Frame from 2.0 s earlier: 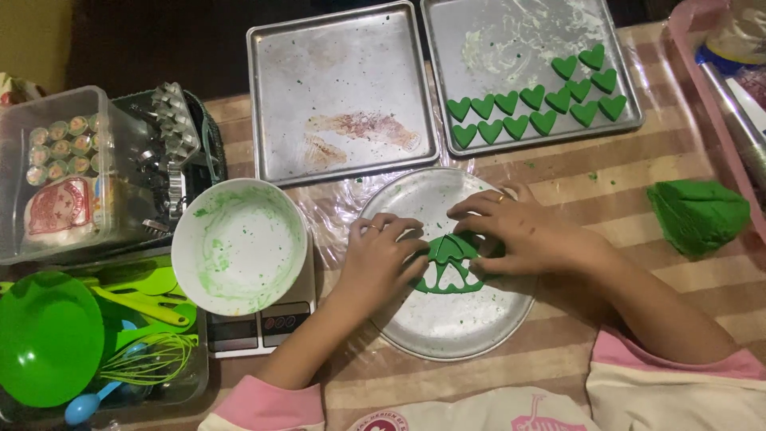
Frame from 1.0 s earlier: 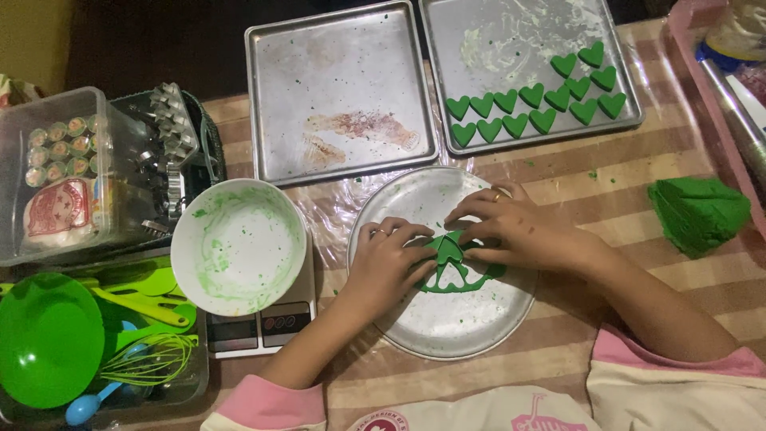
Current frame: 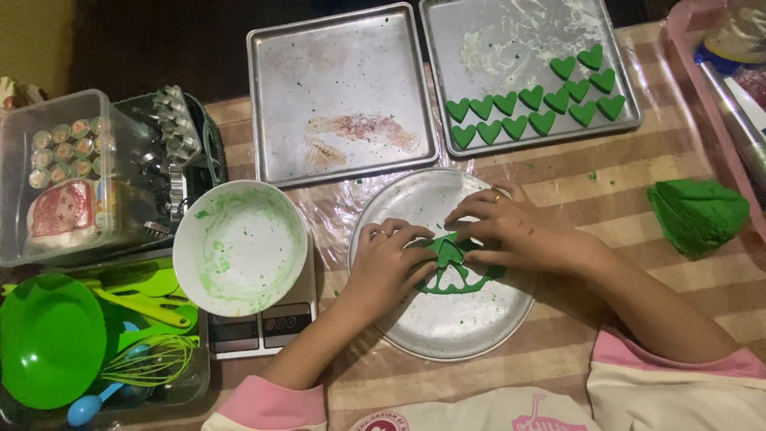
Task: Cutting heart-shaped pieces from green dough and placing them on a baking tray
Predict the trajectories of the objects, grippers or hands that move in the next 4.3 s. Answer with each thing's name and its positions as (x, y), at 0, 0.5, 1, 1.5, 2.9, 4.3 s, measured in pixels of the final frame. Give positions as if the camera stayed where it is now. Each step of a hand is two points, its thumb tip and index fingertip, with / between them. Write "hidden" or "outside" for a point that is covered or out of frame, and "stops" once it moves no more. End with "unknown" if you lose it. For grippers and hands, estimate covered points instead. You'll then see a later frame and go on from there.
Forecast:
left hand: (435, 264)/(432, 257) (439, 269)/(437, 254) (441, 265)/(437, 256) (453, 276)/(452, 252) (468, 315)/(460, 256) (469, 336)/(447, 268)

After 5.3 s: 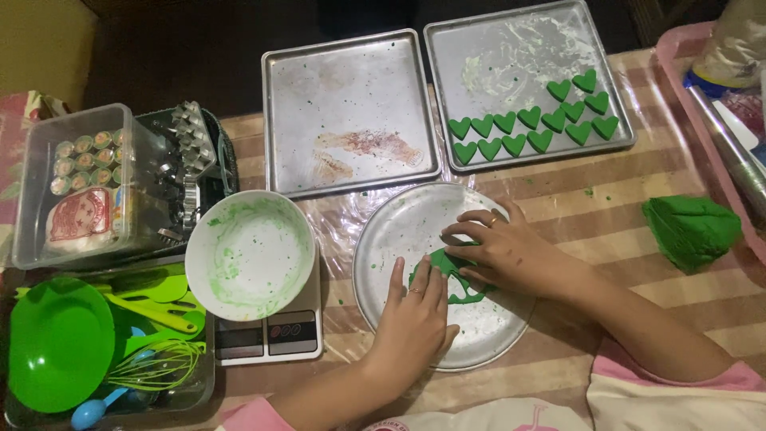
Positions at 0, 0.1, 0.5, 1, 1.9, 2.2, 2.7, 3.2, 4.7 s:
left hand: (455, 328)/(444, 276) (455, 324)/(444, 276) (458, 326)/(445, 276) (461, 322)/(444, 281) (460, 320)/(440, 290) (460, 321)/(443, 284) (460, 320)/(443, 285) (457, 319)/(442, 278) (460, 287)/(448, 258)

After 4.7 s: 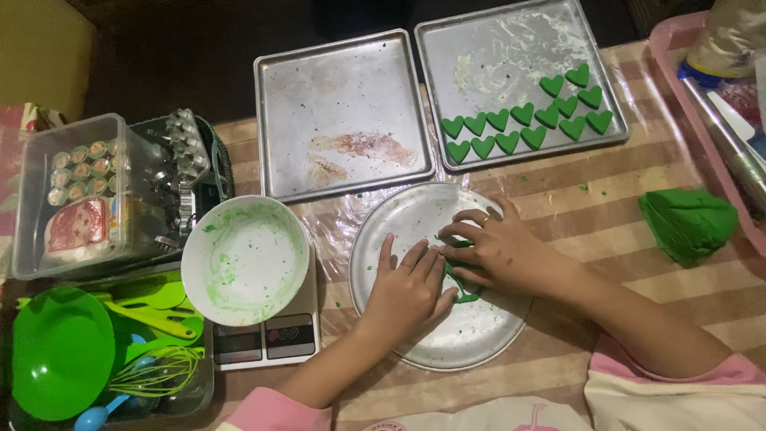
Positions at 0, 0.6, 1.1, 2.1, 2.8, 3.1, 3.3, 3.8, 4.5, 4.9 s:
left hand: (456, 286)/(443, 257) (456, 280)/(441, 256) (448, 276)/(440, 256) (443, 276)/(437, 248) (443, 275)/(437, 250) (431, 261)/(435, 246) (430, 259)/(435, 246) stops
right hand: (455, 270)/(447, 257) (454, 271)/(448, 256) (452, 271)/(446, 254) (455, 270)/(446, 255) (453, 270)/(448, 255) (452, 270)/(442, 254) (453, 269)/(443, 253) (451, 270)/(443, 250) (440, 274)/(443, 252) (439, 273)/(441, 250)

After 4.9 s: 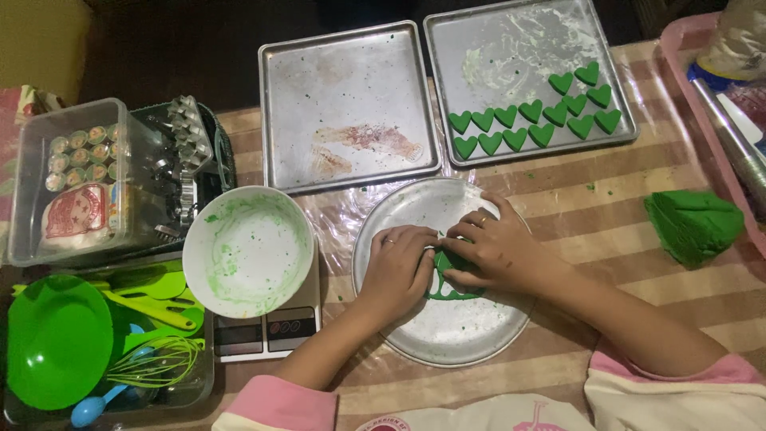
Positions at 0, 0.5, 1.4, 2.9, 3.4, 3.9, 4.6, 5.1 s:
right hand: (443, 269)/(446, 246) (439, 271)/(444, 246) (438, 266)/(447, 244) (439, 263)/(447, 239) (441, 261)/(449, 240) (441, 263)/(447, 243) (443, 267)/(446, 242) (455, 256)/(452, 251)

